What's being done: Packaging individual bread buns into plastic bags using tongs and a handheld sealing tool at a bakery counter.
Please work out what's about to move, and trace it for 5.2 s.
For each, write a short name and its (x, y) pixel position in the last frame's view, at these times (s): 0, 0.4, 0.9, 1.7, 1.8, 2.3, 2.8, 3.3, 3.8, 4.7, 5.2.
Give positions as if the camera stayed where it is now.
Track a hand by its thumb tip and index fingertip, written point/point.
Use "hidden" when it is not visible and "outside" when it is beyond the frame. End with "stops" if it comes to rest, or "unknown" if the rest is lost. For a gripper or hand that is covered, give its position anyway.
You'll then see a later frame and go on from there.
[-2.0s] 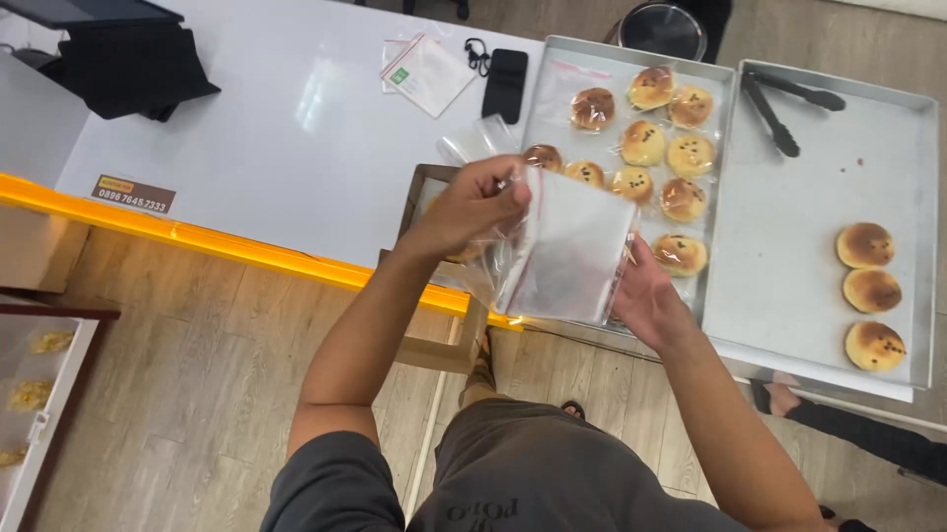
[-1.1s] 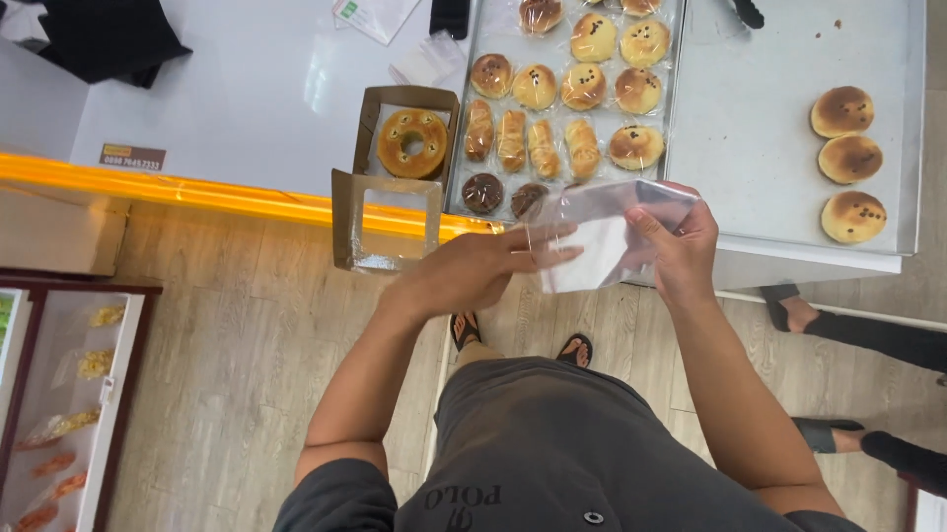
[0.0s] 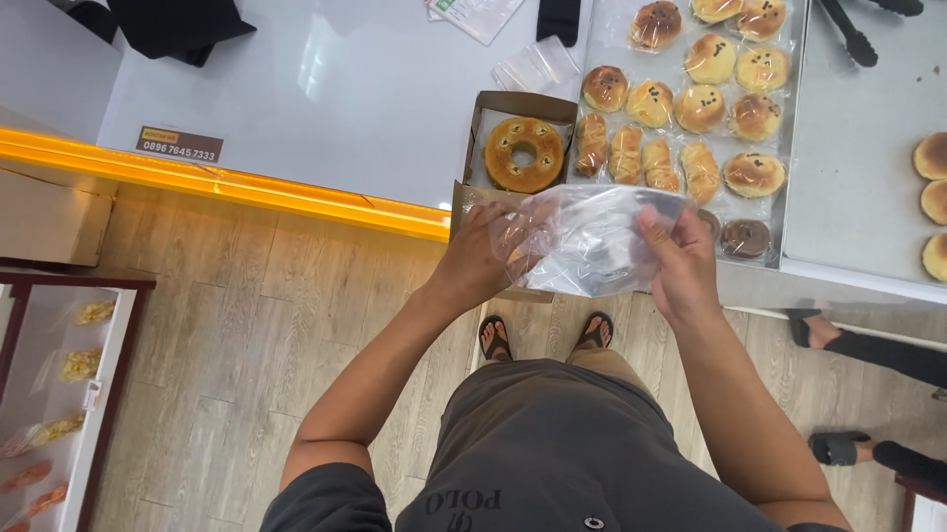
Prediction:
pack of clear plastic bags: (604, 239) (669, 241) (749, 196) (456, 21) stops
clear plastic bag: (540, 239) (623, 236) (580, 151) (321, 238) (328, 222) (491, 223) (590, 294) (642, 276) (771, 145) (908, 48) (905, 49)
black tongs: (861, 18) (861, 18) (861, 18) (861, 18) (861, 18) (861, 18) (861, 18) (849, 52) outside outside outside
left hand: (538, 251)/(540, 229) (583, 249)/(602, 228) (549, 166)/(547, 128) (303, 249)/(277, 242) (313, 223)/(289, 215) (469, 220)/(453, 199) (576, 300)/(550, 285) (624, 277)/(606, 259) (736, 140)/(754, 114) (884, 87)/(875, 81) (917, 105)/(911, 94)
right hand: (644, 215)/(647, 204) (728, 216)/(729, 204) (812, 171)/(816, 156) (493, 50)/(507, 26) (494, 85)/(484, 79) (817, 63)/(812, 57) (767, 44)/(781, 41) (803, 62)/(808, 49) outside outside outside

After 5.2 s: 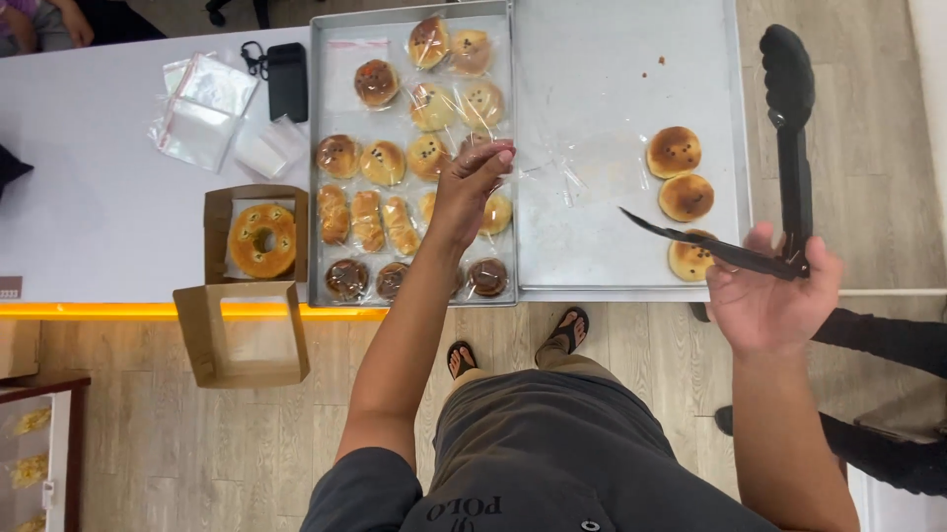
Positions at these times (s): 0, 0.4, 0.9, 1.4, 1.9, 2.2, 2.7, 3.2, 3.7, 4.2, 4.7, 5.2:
clear plastic bag: (476, 111) (369, 161) (308, 188) (337, 215) (395, 257) (414, 283) (455, 308) (597, 257) (593, 257) (516, 280) (417, 308) (434, 293)
black tongs: (762, 207) (563, 263) (386, 375) (427, 326) (419, 310) (441, 303) (479, 327) (631, 271) (642, 261) (542, 283) (454, 329) (499, 332)
left hand: (508, 157)/(507, 146) (361, 206)/(375, 186) (337, 226)/(338, 211) (329, 240)/(354, 221) (400, 286)/(399, 252) (360, 324)/(361, 212) (425, 323)/(458, 245) (576, 265)/(582, 213) (582, 257)/(574, 216) (505, 294)/(492, 250) (402, 322)/(396, 275) (420, 304)/(429, 262)
right hand: (811, 240)/(789, 237) (571, 323)/(583, 276) (417, 425)/(448, 395) (466, 353)/(457, 348) (459, 334)/(447, 348) (477, 333)/(463, 350) (490, 358)/(505, 318) (637, 298)/(636, 273) (650, 286)/(644, 264) (571, 296)/(567, 275) (480, 338)/(487, 311) (517, 358)/(533, 321)

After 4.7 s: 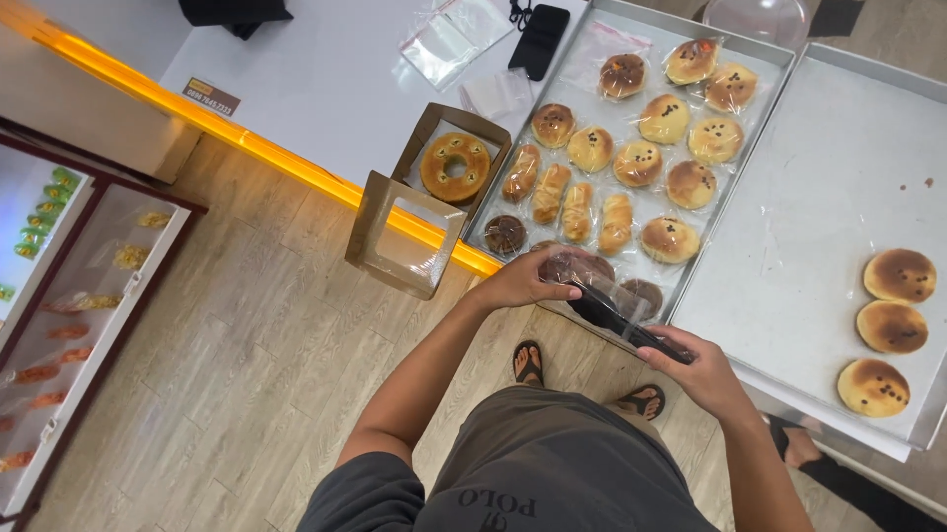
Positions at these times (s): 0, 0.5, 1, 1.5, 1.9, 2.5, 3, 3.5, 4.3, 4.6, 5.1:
clear plastic bag: (595, 288) (609, 284) (729, 301) (836, 332) (769, 284) (748, 268) (725, 247) (750, 254) (739, 262) (749, 247) (765, 251)
black tongs: (624, 325) (670, 351) (886, 400) (874, 368) outside (898, 366) (832, 351) (808, 343) (832, 336) (856, 344) (868, 351)
round browned bun with chocolate chips: (891, 327) (891, 327) (891, 327) (891, 327) (891, 327) (891, 327) (805, 312) (771, 298) (794, 285) (798, 282) (815, 282)
left hand: (579, 294)/(585, 249) (596, 286)/(615, 253) (714, 283)/(724, 265) (836, 337)/(846, 295) (765, 270)/(752, 246) (731, 245)/(746, 233) (697, 224)/(710, 219) (725, 220)/(727, 232) (743, 221)/(721, 242) (771, 202)/(738, 224) (797, 218)/(756, 226)
right hand: (641, 346)/(647, 325) (680, 384)/(697, 358) (891, 432)/(896, 425) (899, 408)/(902, 371) outside (876, 376)/(906, 403) (824, 370)/(855, 378) (797, 364)/(831, 380) (825, 360)/(853, 353) (850, 374)/(882, 350) (853, 379)/(902, 347)

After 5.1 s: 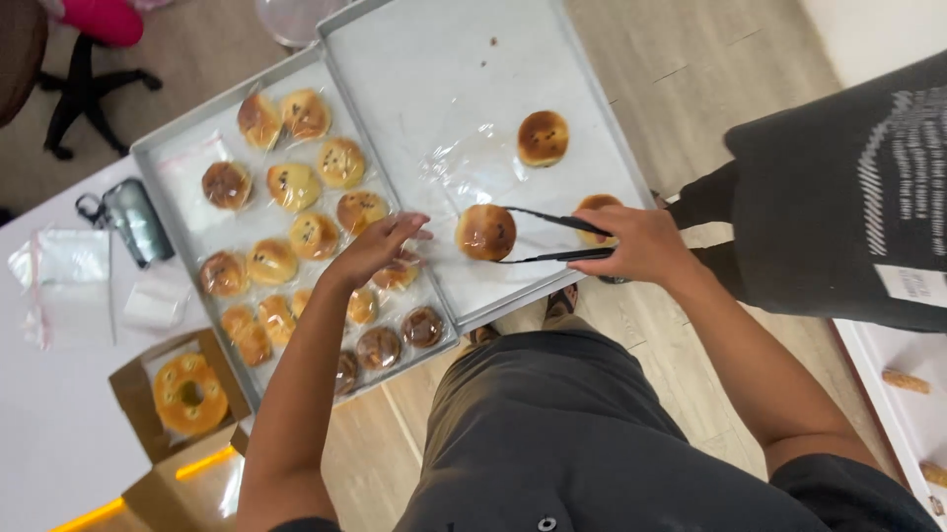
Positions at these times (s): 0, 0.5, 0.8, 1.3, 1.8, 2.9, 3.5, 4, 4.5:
clear plastic bag: (441, 239) (448, 233) (446, 236) (427, 234) (419, 225) (426, 219) (424, 232) (405, 229) (419, 228)
black tongs: (559, 239) (566, 242) (561, 242) (545, 233) (548, 237) (550, 248) (542, 250) (529, 209) (528, 207)
round browned bun with chocolate chips: (485, 232) (496, 229) (494, 231) (471, 228) (475, 227) (483, 229) (467, 243) (457, 214) (456, 215)
left hand: (422, 213)/(424, 218) (436, 208)/(437, 208) (426, 212)/(427, 212) (415, 221)/(415, 214) (388, 198)/(394, 202) (399, 194)/(404, 195) (404, 202)/(410, 206) (384, 224)/(396, 226) (404, 231)/(407, 219)
right hand: (572, 266)/(571, 218) (577, 271)/(582, 223) (577, 272)/(582, 224) (562, 267)/(558, 214) (562, 264)/(563, 212) (565, 276)/(570, 226) (553, 279)/(555, 228) (551, 228)/(544, 188) (549, 228)/(540, 185)

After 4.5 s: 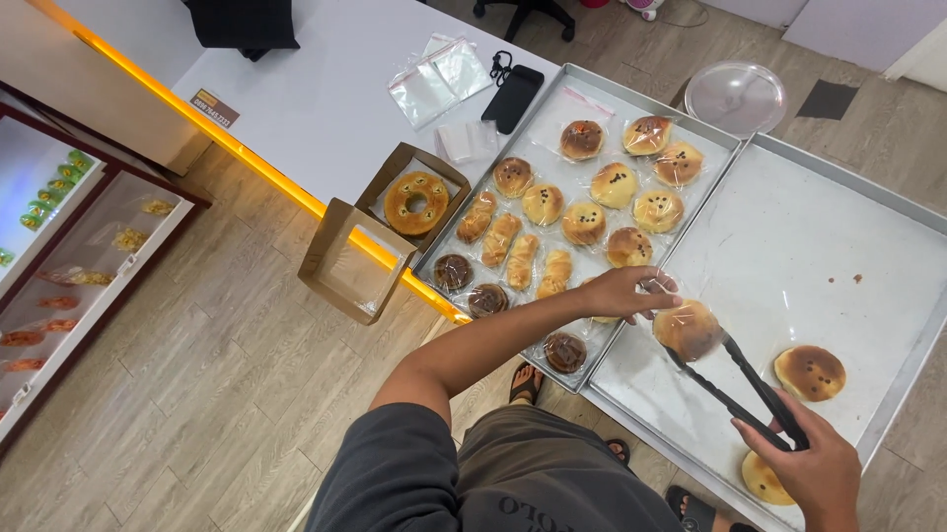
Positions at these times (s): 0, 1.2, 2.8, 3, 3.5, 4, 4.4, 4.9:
clear plastic bag: (681, 310) (686, 345) (693, 329) (694, 322) (694, 323) (701, 311) (724, 290) (697, 338)
black tongs: (743, 393) (742, 412) (788, 364) (682, 356) (693, 376) outside (891, 391) (889, 443)
round browned bun with chocolate chips: (685, 330) (687, 347) (676, 319) (682, 322) (674, 319) (679, 304) (713, 298) (682, 344)
left hand: (679, 301)/(673, 294) (701, 338)/(701, 334) (690, 323)/(707, 321) (688, 334)/(703, 340) (679, 325)/(694, 325) (678, 299)/(700, 280) (692, 269)/(728, 281) (666, 313)/(706, 329)
right hand: (740, 425)/(773, 394) (735, 453)/(774, 418) (769, 406)/(781, 345) (714, 408)/(721, 336) (712, 427)/(728, 364) outside (769, 371)/(825, 369) (762, 386)/(837, 394)

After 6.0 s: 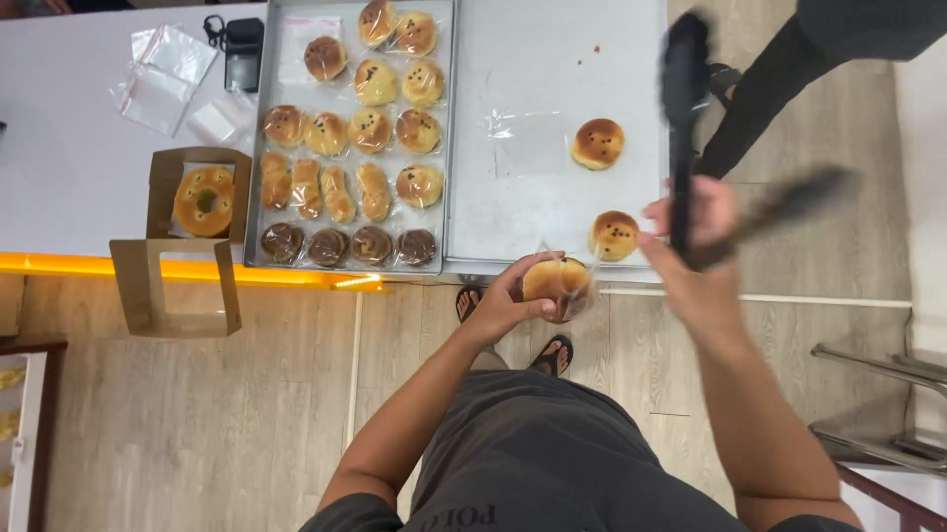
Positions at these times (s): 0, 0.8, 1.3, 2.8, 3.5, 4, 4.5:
clear plastic bag: (559, 285) (490, 188) (499, 119) hidden hidden hidden (658, 47)
clear plastic bag: (525, 143) (525, 143) (525, 143) (488, 164) (492, 179) (455, 189) (491, 187)
black tongs: (721, 177) (598, 163) (712, 199) (774, 265) (609, 326) (734, 402) (599, 328)
round browned bun with chocolate chips: (558, 288) (488, 198) (500, 114) hidden hidden hidden (658, 45)
left hand: (554, 306)/(556, 256) (488, 212)/(500, 180) (505, 102)/(494, 105) (475, 159)/(481, 157) (498, 192)/(484, 192) (452, 206)/(444, 187) (506, 223)/(502, 186)
right hand: (641, 242)/(685, 192) (514, 183)/(538, 189) (629, 214)/(647, 215) (686, 296)/(706, 261) (631, 340)/(614, 357) (761, 426)/(734, 432) (624, 351)/(601, 356)

